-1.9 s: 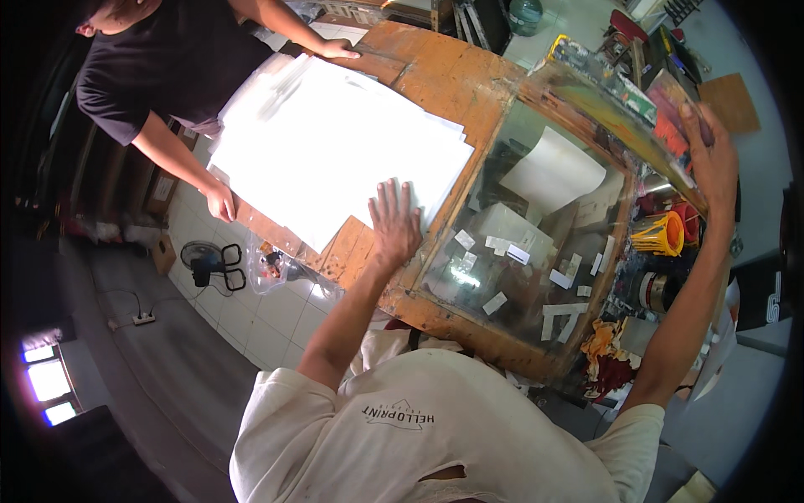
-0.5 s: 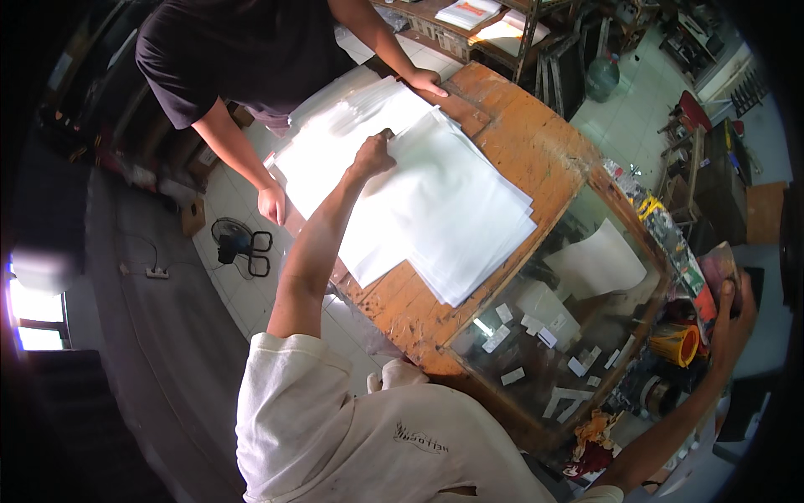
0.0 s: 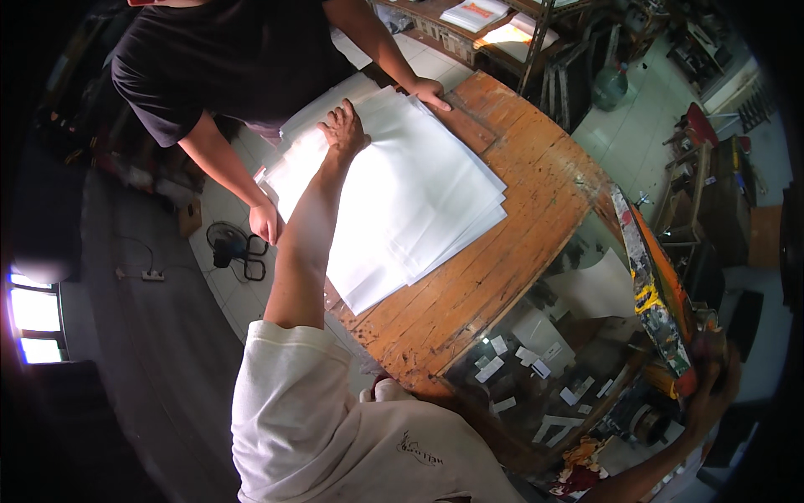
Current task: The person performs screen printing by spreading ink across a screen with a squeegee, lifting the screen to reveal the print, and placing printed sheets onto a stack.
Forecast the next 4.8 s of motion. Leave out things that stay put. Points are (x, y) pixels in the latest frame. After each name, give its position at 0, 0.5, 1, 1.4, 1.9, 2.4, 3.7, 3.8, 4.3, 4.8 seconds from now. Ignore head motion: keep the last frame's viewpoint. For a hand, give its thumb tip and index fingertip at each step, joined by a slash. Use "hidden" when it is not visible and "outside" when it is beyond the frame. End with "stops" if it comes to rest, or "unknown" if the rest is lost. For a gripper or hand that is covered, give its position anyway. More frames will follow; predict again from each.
wooden squeegee: (708, 346) (707, 341) (709, 339) (706, 338) (707, 341) (715, 330) (710, 350) (705, 347) (689, 364) (689, 362)
bundle of white sheets: (421, 182) (437, 204) (446, 237) (451, 240) (456, 243) (456, 241) (452, 234) stops
left hand: (363, 137)/(348, 104) (397, 176)/(386, 149) (410, 217)/(402, 191) (409, 214)/(412, 209) (407, 199)/(404, 190) (498, 128)/(497, 124) (409, 139)/(413, 131) (407, 142)/(417, 133) (396, 152)/(422, 135) (395, 158)/(422, 131)
right hand: (715, 362)/(733, 343) (711, 365)/(727, 343) (716, 355)/(730, 335) (715, 355)/(730, 336) (715, 356)/(729, 337) (721, 344)/(733, 327) (718, 362)/(730, 345) (712, 370)/(726, 350) (689, 376)/(709, 363) (692, 377)/(707, 363)

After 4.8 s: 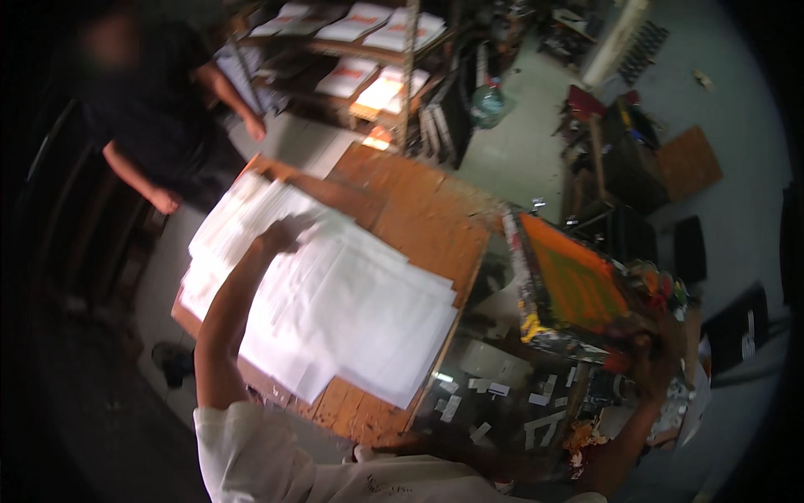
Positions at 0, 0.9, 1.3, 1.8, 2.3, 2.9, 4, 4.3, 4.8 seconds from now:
ink-stained screen printing frame: (572, 283) (569, 277) (568, 286) (566, 283) (567, 283) (567, 277) (591, 295) (595, 283) (615, 302)
wooden squeegee: (632, 327) (635, 334) (637, 326) (632, 325) (632, 329) (636, 334) (641, 280) (647, 269) (648, 273)
bundle of white sheets: (371, 308) (357, 305) (349, 325) (340, 319) (325, 291) (317, 277) (301, 402) (277, 373) (366, 295)
left hand: (301, 249)/(318, 216) (308, 232)/(291, 208) (331, 289)/(301, 273) (297, 270)/(300, 254) (279, 246)/(281, 234) (272, 244)/(266, 228) (218, 317)/(200, 282) (202, 322)/(202, 275) (223, 321)/(209, 300)
right hand: (640, 338)/(652, 317) (647, 341)/(656, 318) (645, 332)/(656, 307) (645, 329)/(656, 302) (646, 335)/(656, 309) (646, 343)/(655, 315) (656, 286)/(658, 272) (663, 276)/(663, 269) (668, 288)/(666, 287)

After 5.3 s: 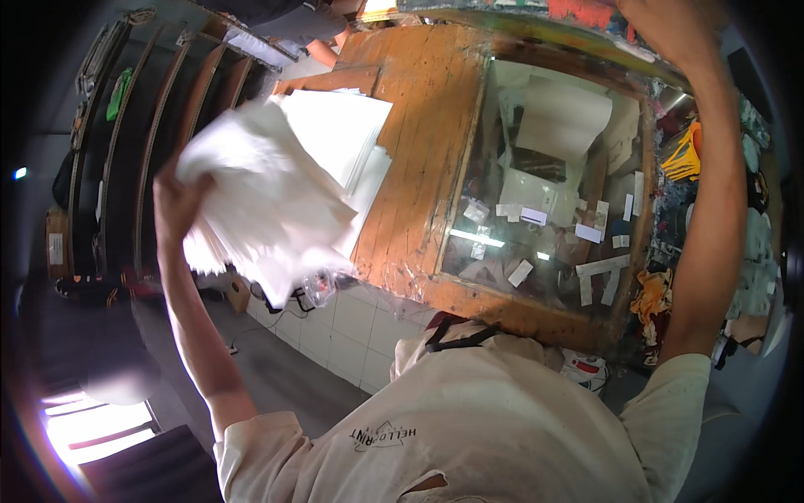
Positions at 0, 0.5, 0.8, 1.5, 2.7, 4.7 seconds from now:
ink-stained screen printing frame: (553, 25) (518, 9) (502, 8) (555, 53) (529, 6) hidden
wooden squeegee: outside outside outside (638, 24) hidden hidden
bundle of white sheets: (266, 201) (286, 108) (351, 114) (383, 144) (392, 147) (392, 147)
white plastic sheet: hidden hidden hidden hidden (529, 139) (551, 164)
left hand: (208, 184)/(204, 158) (193, 90)/(199, 82) (275, 127)/(272, 122) (389, 152)/(370, 132) (572, 199)/(573, 171) (595, 257)/(596, 226)
right hand: outside outside outside (640, 15)/(662, 9) outside unknown

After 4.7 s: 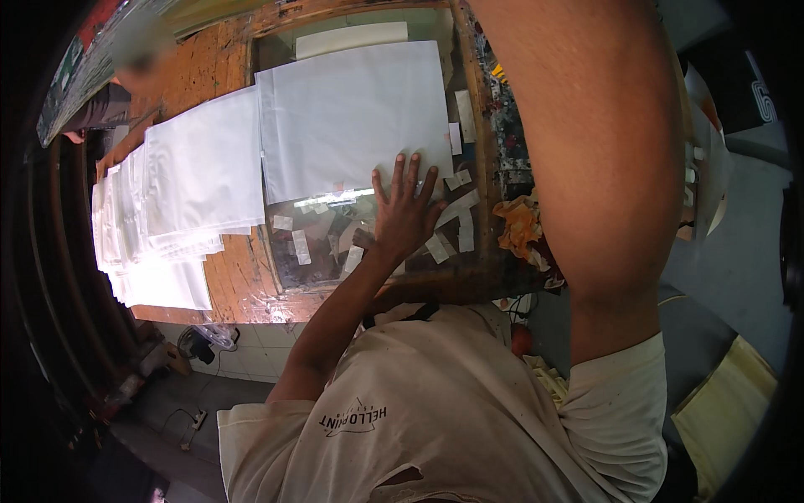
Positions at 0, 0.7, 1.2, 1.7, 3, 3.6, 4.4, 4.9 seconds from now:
ink-stained screen printing frame: hidden hidden hidden (302, 112) (347, 99) (332, 106) (170, 4) outside
wooden squeegee: hidden hidden hidden (331, 186) (337, 26) (354, 153) hidden hidden
white plastic sheet: (356, 122) (353, 121) (351, 122) hidden hidden hidden (365, 115) (184, 171)
left hand: (443, 204)/(433, 170) (441, 207)/(425, 169) (420, 222)/(401, 185) (279, 260)/(302, 217) (322, 234)/(335, 236) (318, 232)/(323, 233) (293, 143)/(278, 147) (153, 205)/(142, 207)

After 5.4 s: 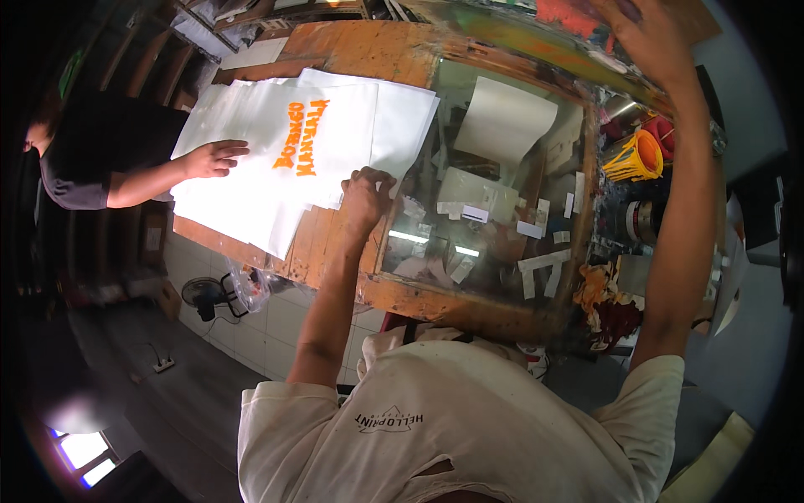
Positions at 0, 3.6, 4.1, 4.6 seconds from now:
white plastic sheet: (396, 132) hidden (534, 152) (540, 155)

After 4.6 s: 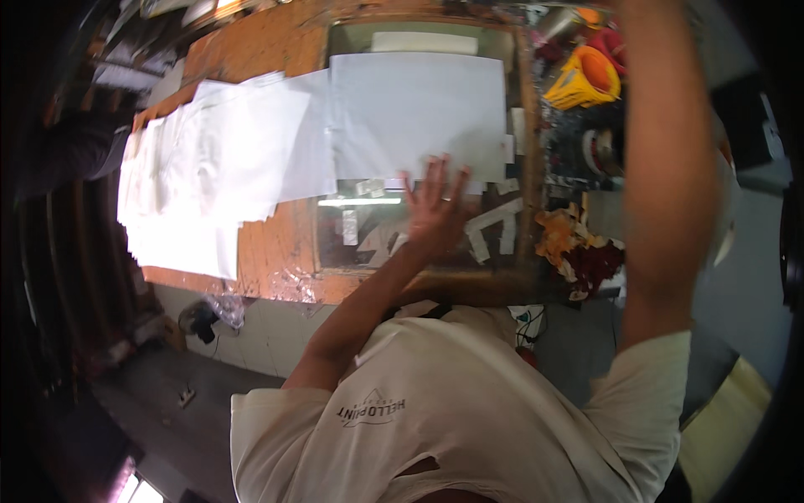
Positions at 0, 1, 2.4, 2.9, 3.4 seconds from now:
ink-stained screen printing frame: hidden (413, 98) (398, 82) outside hidden
wooden squeegee: hidden (421, 132) (407, 146) hidden hidden
white plastic sheet: (418, 117) hidden hidden (419, 119) (200, 134)
left hand: (470, 202)/(462, 165) (380, 207)/(397, 213) (365, 196)/(370, 183) (351, 126)/(337, 126) (236, 158)/(217, 156)

